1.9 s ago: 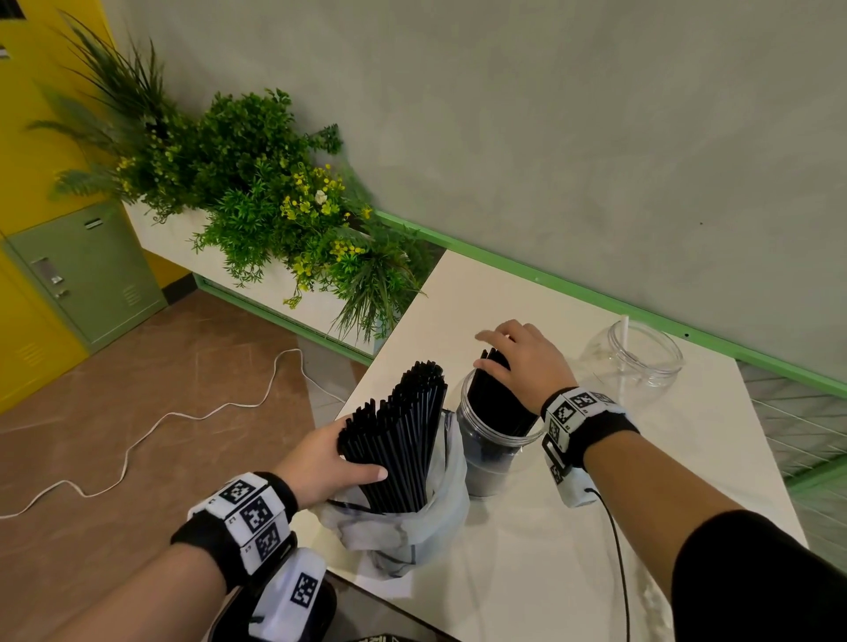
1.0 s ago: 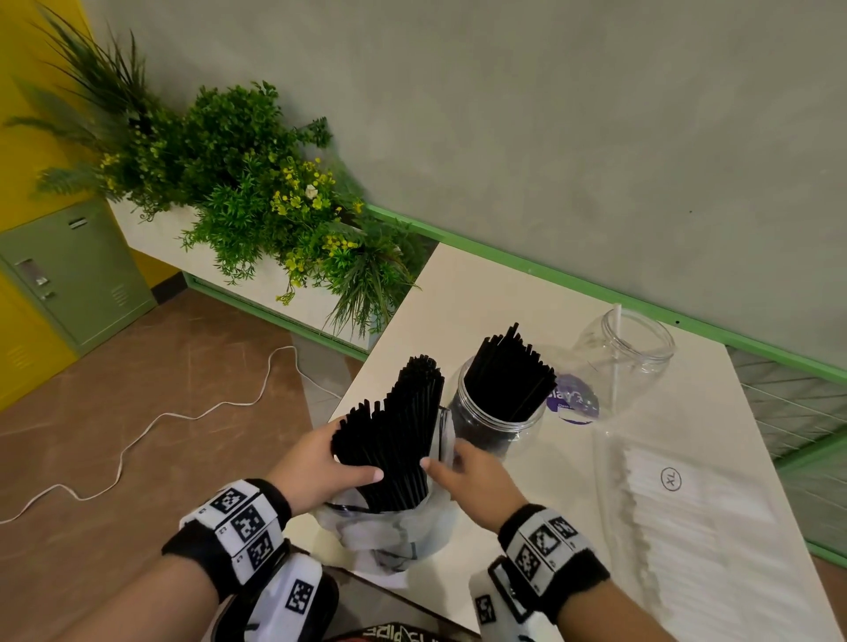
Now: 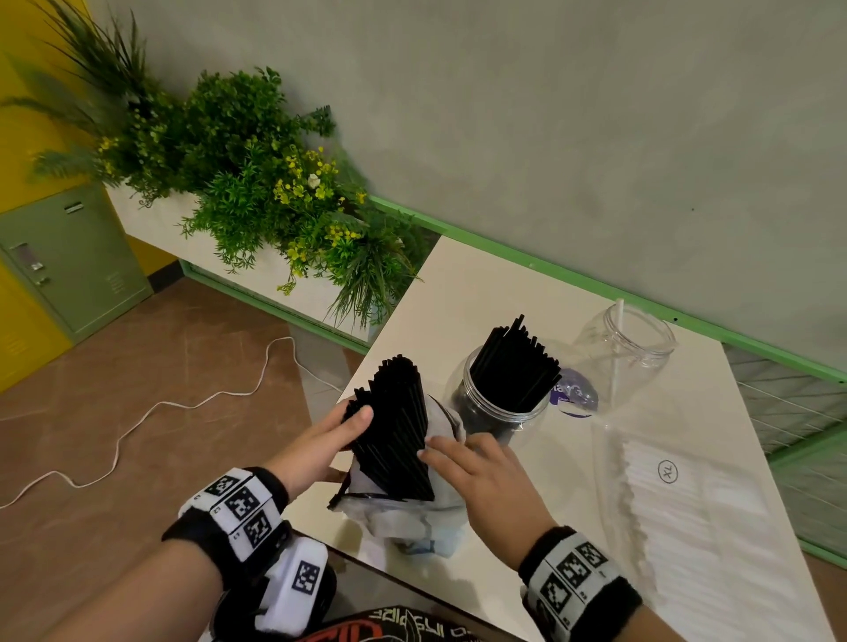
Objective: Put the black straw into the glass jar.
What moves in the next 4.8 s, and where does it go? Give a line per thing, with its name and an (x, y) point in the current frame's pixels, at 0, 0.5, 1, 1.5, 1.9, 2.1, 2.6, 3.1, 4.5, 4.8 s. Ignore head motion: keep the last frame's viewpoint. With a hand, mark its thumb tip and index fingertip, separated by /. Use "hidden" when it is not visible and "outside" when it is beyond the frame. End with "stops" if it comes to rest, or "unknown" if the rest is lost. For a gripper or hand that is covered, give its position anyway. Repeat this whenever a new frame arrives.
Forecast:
large bundle of black straws: (390, 429) (399, 431) (369, 419) (371, 416) (371, 421) (371, 419) (386, 419) (399, 418) (404, 425) (403, 426)
translucent plastic bag: (410, 514) (409, 534) (382, 504) (383, 502) (413, 500) stops
handful of black straws: hidden hidden hidden hidden (413, 437) (415, 439) (466, 414) (539, 361) (524, 370) hidden
left hand: (376, 411)/(378, 398) (410, 498)/(385, 395) (382, 456)/(354, 385) (371, 436)/(374, 406) (392, 457)/(387, 409) (395, 453)/(383, 416) (386, 431)/(375, 407) (392, 427)/(380, 409) (396, 421)/(387, 409) (395, 423)/(386, 413)
right hand: (476, 489)/(424, 451) (403, 509)/(425, 430) (397, 474)/(421, 419) (374, 468)/(409, 373) (380, 463)/(396, 429) (385, 454)/(401, 437) (440, 398)/(451, 388) (548, 317)/(623, 276) (518, 347)/(544, 315) (534, 356)/(515, 342)

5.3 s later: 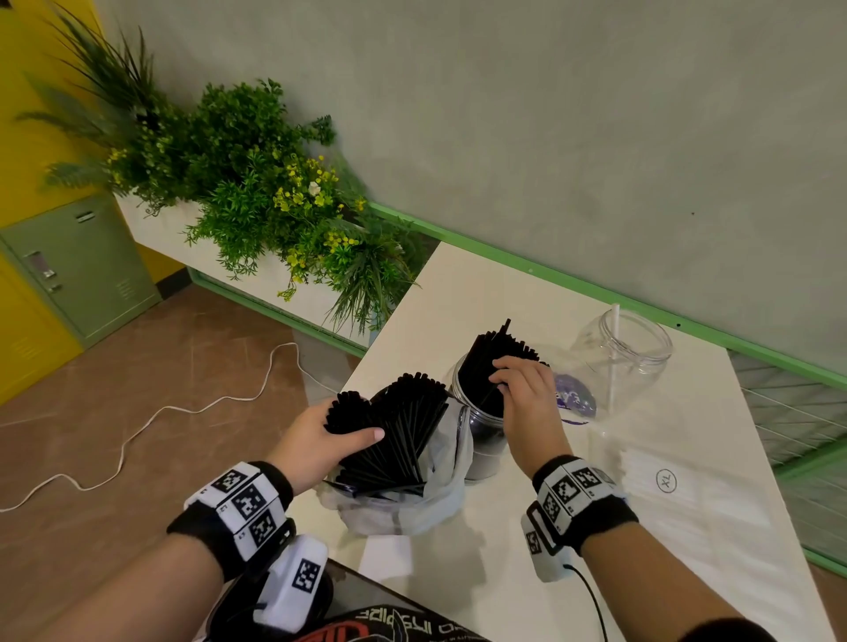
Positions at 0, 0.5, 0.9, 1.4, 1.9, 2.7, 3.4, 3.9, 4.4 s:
right hand: (511, 386)/(494, 380) (521, 370)/(506, 341) (488, 344)/(488, 329) (469, 346)/(499, 337) (472, 332)/(484, 327) (517, 350)/(522, 321) (467, 334)/(481, 330) (475, 346)/(470, 318) (500, 319)/(502, 314)

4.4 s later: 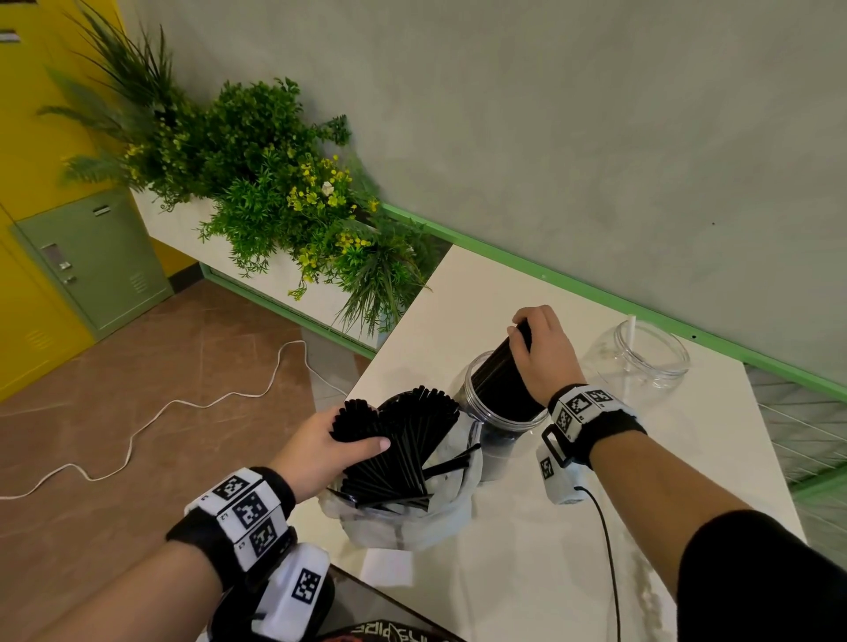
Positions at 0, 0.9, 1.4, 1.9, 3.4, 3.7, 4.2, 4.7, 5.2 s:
large bundle of black straws: (396, 445) (402, 441) (395, 443) (398, 425) (404, 440) stops
handful of black straws: hidden hidden hidden hidden hidden (452, 433) (483, 412) (492, 406) (555, 376)
left hand: (392, 443)/(378, 426) (393, 439)/(382, 424) (392, 436)/(378, 427) (391, 436)/(379, 426) (395, 435)/(391, 425) (391, 427)/(386, 418) stops
right hand: (515, 328)/(516, 323) (443, 459)/(454, 445) (418, 436)/(448, 437) (363, 503)/(383, 483) (407, 429)/(455, 380) (417, 417)/(444, 402) (490, 359)/(511, 333) (508, 338)/(510, 331) (624, 287)/(631, 284)

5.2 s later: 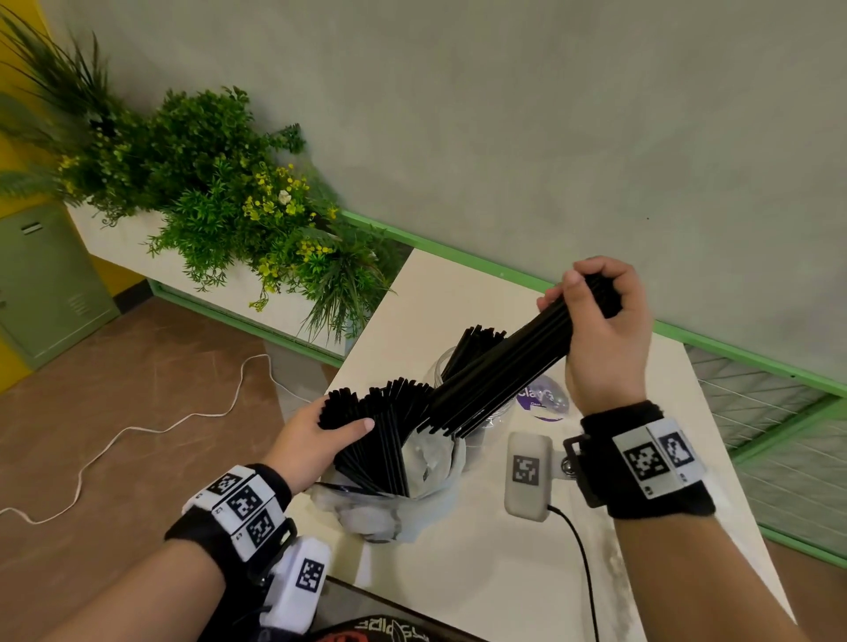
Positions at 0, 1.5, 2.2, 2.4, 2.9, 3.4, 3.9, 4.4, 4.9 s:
handful of black straws: (516, 360) (509, 353) (484, 357) (486, 358) (482, 362) hidden hidden hidden hidden
right hand: (570, 275)/(576, 271) (504, 316)/(498, 311) (482, 326)/(482, 301) (490, 325)/(483, 305) (475, 352)/(484, 329) (505, 371)/(511, 345) (507, 370)/(496, 361) (472, 360)/(479, 348) (466, 352)/(464, 335)

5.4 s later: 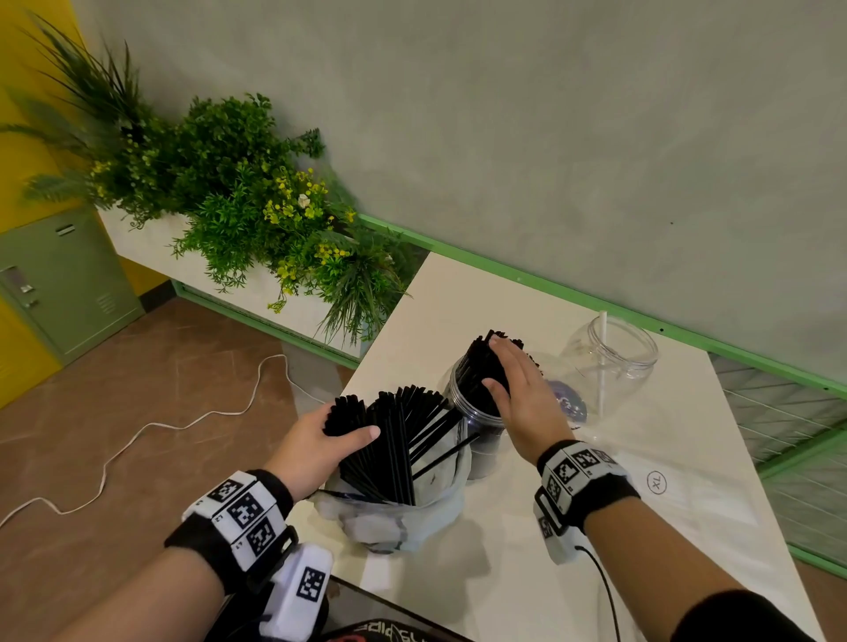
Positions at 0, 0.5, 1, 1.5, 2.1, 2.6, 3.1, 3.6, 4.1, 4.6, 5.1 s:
left hand: (375, 428)/(370, 417) (371, 427)/(366, 416) (371, 425)/(367, 415) (370, 425)/(366, 416) (371, 426)/(367, 417) (374, 428)/(367, 418) (375, 424)/(373, 416) (378, 421)/(373, 410) (381, 423)/(375, 411) (379, 422)/(374, 415) (395, 438)/(389, 404)
right hand: (488, 377)/(490, 341) (460, 358)/(471, 321) (462, 354)/(476, 332) (462, 354)/(470, 326) (479, 331)/(500, 321) (482, 335)/(493, 319) (494, 383)/(517, 331) (467, 341)/(481, 329) (463, 362)/(476, 324) (511, 375)/(515, 358) (436, 451)/(460, 414)

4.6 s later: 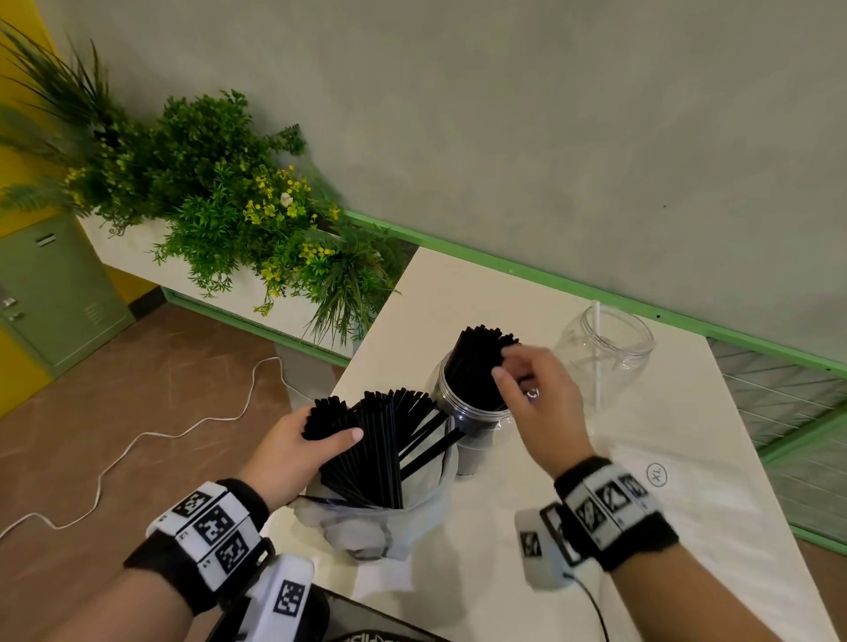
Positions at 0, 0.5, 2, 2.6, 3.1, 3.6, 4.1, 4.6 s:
handful of black straws: hidden hidden (410, 452) (425, 458) (474, 407) (576, 329) (538, 348) (523, 350)
left hand: (359, 428)/(355, 421) (377, 445)/(369, 409) (397, 451)/(400, 419) (387, 441)/(385, 431) (380, 426)/(378, 418) (386, 423)/(384, 418) stops
right hand: (498, 373)/(501, 355) (422, 456)/(447, 415) (390, 457)/(389, 437) (405, 441)/(417, 416) (492, 350)/(523, 317) (648, 283)/(708, 267) (579, 303)/(617, 277) (543, 303)/(567, 273)

